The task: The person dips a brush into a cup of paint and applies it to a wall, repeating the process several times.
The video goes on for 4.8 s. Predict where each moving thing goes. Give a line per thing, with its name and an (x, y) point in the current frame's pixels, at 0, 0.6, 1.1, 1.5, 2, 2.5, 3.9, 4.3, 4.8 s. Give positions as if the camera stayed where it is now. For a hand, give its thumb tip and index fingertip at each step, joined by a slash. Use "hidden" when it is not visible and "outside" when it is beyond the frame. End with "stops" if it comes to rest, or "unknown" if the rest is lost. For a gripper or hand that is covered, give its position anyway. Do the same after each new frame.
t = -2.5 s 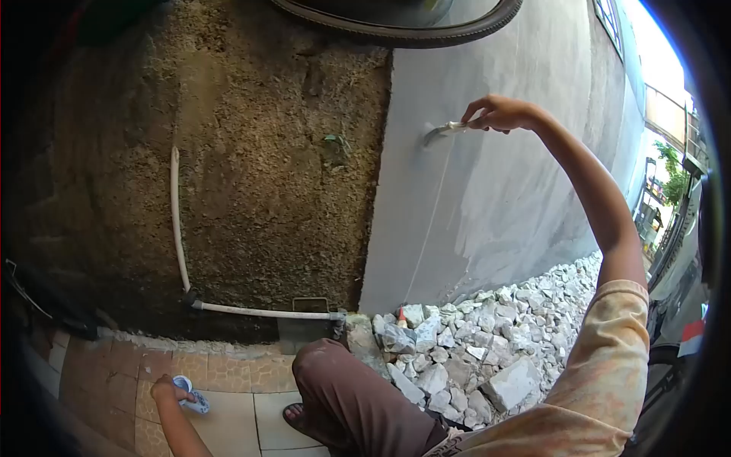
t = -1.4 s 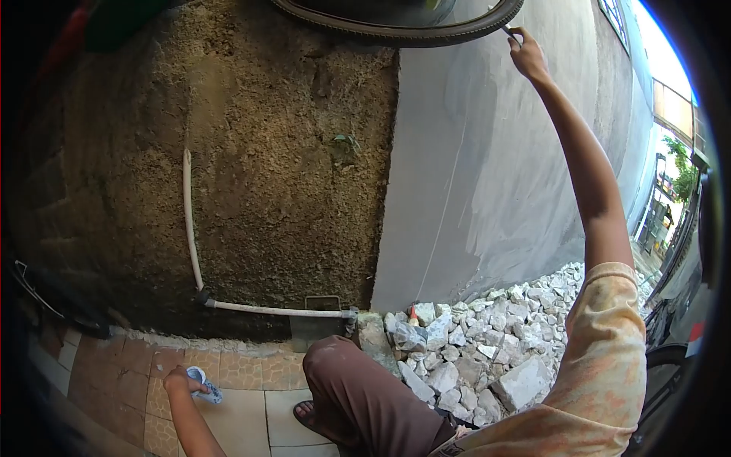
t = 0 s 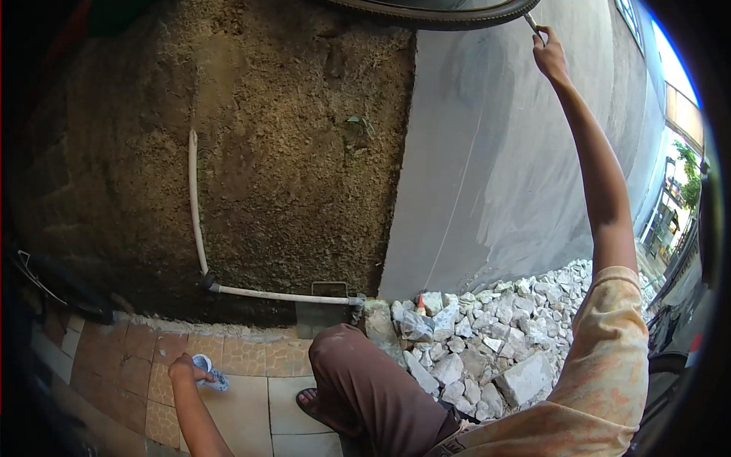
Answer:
flat paintbrush: (531, 22) (488, 83) (459, 203) (487, 73) (386, 271) (304, 295) (314, 336) (329, 336) (362, 324)
plastic paint cup: (207, 370) (205, 350) (211, 342) (238, 338) (252, 322) (255, 318) (302, 342) (305, 342) (309, 340)
left hand: (213, 384)/(184, 362) (213, 367)/(187, 340) (218, 362)/(198, 329) (246, 359)/(228, 317) (261, 340)/(245, 294) (265, 332)/(242, 281) (303, 364)/(299, 305) (303, 360)/(304, 306) (308, 358)/(308, 305)
right hand: (527, 34)/(527, 26) (506, 93)/(501, 86) (481, 201)/(471, 196) (504, 102)/(500, 88) (412, 281)/(407, 273) (341, 301)/(335, 291) (342, 342)/(334, 336) (352, 342)/(345, 336) (387, 335)/(380, 327)

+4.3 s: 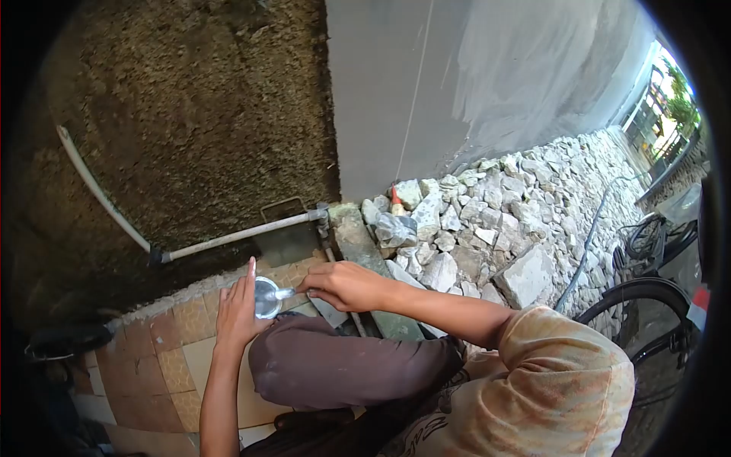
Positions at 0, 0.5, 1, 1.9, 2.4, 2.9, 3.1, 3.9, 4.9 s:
flat paintbrush: (284, 294) (321, 265) (488, 15) (504, 2) (493, 46) outside hidden hidden outside
plastic paint cup: (265, 298) (269, 294) (248, 298) (231, 304) (208, 301) (214, 313) (213, 313) (209, 320) (199, 319)
left hand: (273, 318)/(249, 258) (276, 313)/(253, 253) (261, 312)/(221, 264) (242, 319)/(206, 271) (220, 317)/(180, 271) (225, 333)/(201, 296) (223, 333)/(200, 295) (220, 339)/(197, 304) (212, 338)/(185, 303)
right hand: (315, 294)/(304, 288) (357, 272)/(346, 261) (524, 57)/(518, 35) (539, 20)/(521, 6) (522, 76)/(509, 55) outside unknown

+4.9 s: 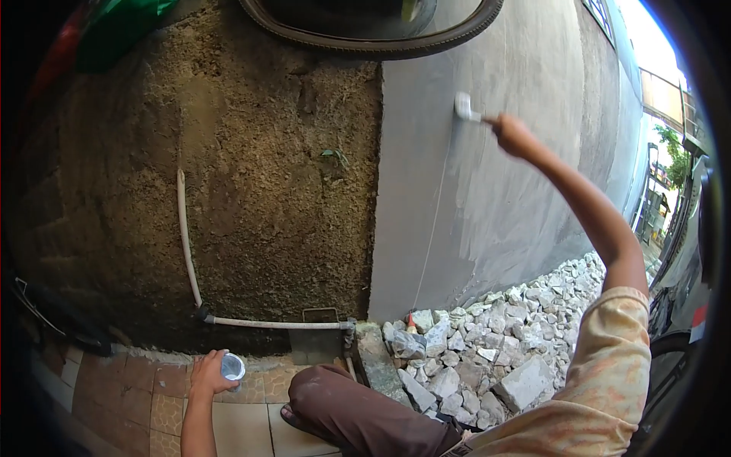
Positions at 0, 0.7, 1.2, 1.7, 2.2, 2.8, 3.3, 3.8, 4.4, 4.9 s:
flat paintbrush: (474, 117) (490, 46) (465, 225) (465, 224) (488, 142) (476, 203) (460, 290) (522, 85) (500, 126) (476, 217)
plastic paint cup: (232, 368) (236, 370) (241, 372) (244, 377) (251, 384) (252, 384) (255, 382) stops
left hand: (238, 386)/(223, 352) (240, 387)/(228, 353) (245, 390)/(233, 356) (248, 393)/(238, 360) (254, 400)/(243, 368) (257, 398)/(245, 367) (260, 399)/(249, 367) (255, 396)/(245, 364) (256, 399)/(245, 367) (259, 393)/(246, 362)
right hand: (495, 130)/(483, 120) (509, 64)/(500, 52) (487, 229)/(472, 223) (490, 242)/(477, 232) (504, 179)/(497, 158) (497, 222)/(488, 207) (477, 294)/(466, 286) (535, 110)/(532, 94) (517, 130)/(506, 122) (501, 217)/(485, 213)

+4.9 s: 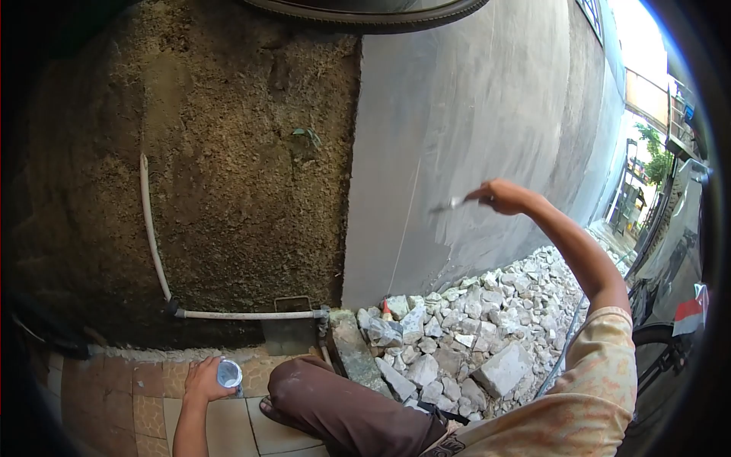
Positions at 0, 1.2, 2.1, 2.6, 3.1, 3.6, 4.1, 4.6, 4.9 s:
flat paintbrush: (456, 202) (488, 32) (471, 49) (436, 150) (434, 288) (472, 148) (460, 166) (439, 266) (492, 135)
right hand: (482, 203)/(465, 198) (499, 60)/(488, 46) (489, 75)/(481, 55) (463, 162)/(449, 150) (450, 296)/(438, 290) (484, 183)/(482, 164) (479, 190)/(472, 175) (456, 275)/(445, 266) (497, 169)/(496, 152)

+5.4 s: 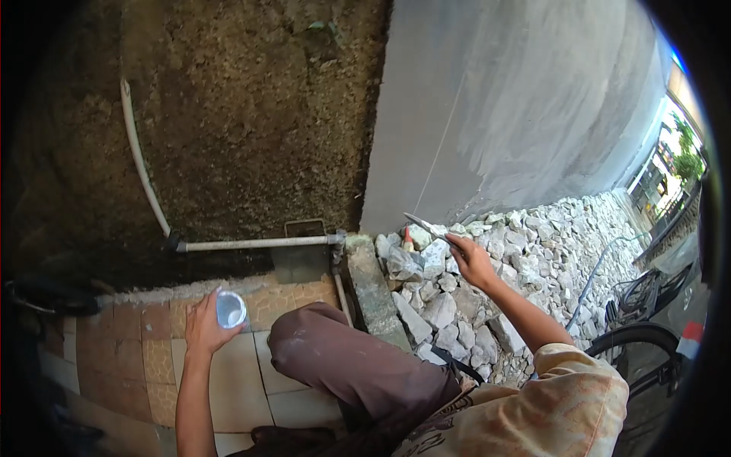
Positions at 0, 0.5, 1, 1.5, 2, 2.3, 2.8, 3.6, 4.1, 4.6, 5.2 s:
flat paintbrush: (434, 230) (311, 260) (273, 284) (292, 299) (289, 305) (291, 304) (316, 286) (413, 252) (516, 88) (452, 202) (470, 140)
plastic paint cup: (231, 310) (250, 288) (265, 292) (272, 303) (272, 307) (271, 308) (272, 304) (220, 320) (226, 325) (226, 324) (233, 320)
left hand: (239, 327)/(218, 286) (258, 304)/(236, 252) (271, 308)/(250, 252) (278, 320)/(260, 264) (277, 329)/(262, 269) (278, 330)/(263, 273) (274, 325)/(263, 270) (227, 336)/(208, 295) (234, 342)/(216, 301) (234, 343)/(216, 302) (238, 339)/(223, 297)
right hand: (453, 251)/(449, 236) (357, 254)/(348, 250) (281, 287)/(279, 278) (327, 311)/(316, 300) (316, 316)/(306, 305) (321, 312)/(314, 301) (350, 283)/(346, 278) (432, 274)/(430, 259) (521, 119)/(528, 107) (463, 216)/(465, 205) (477, 165)/(482, 156)

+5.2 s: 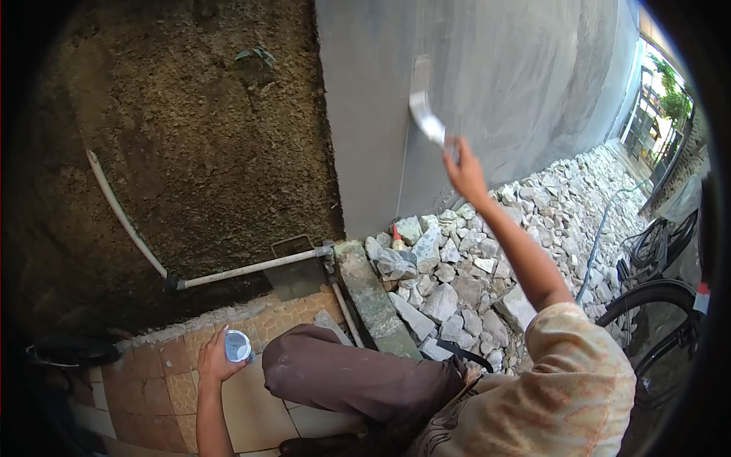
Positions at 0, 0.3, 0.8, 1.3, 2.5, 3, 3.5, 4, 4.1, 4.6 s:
flat paintbrush: (433, 128) (432, 203) (424, 187) (463, 129) (428, 222) (425, 203) (422, 221) (421, 222) (420, 202) (417, 211)
plastic paint cup: (238, 346) (236, 349) (242, 348) (244, 352) (252, 352) stops
left hand: (245, 364)/(224, 326) (245, 367)/(223, 328) (250, 365)/(230, 328) (250, 369)/(234, 333) (260, 367)/(248, 335) (258, 368)/(248, 335) (260, 373)/(247, 337) stops
right hand: (445, 153)/(450, 142) (442, 212)/(444, 201) (434, 206)/(437, 197) (468, 155)/(473, 143) (435, 236)/(437, 228) (431, 215)/(436, 208) (427, 231)/(431, 224) (429, 229)/(432, 223) (429, 214)/(432, 206) (426, 222)/(429, 216)

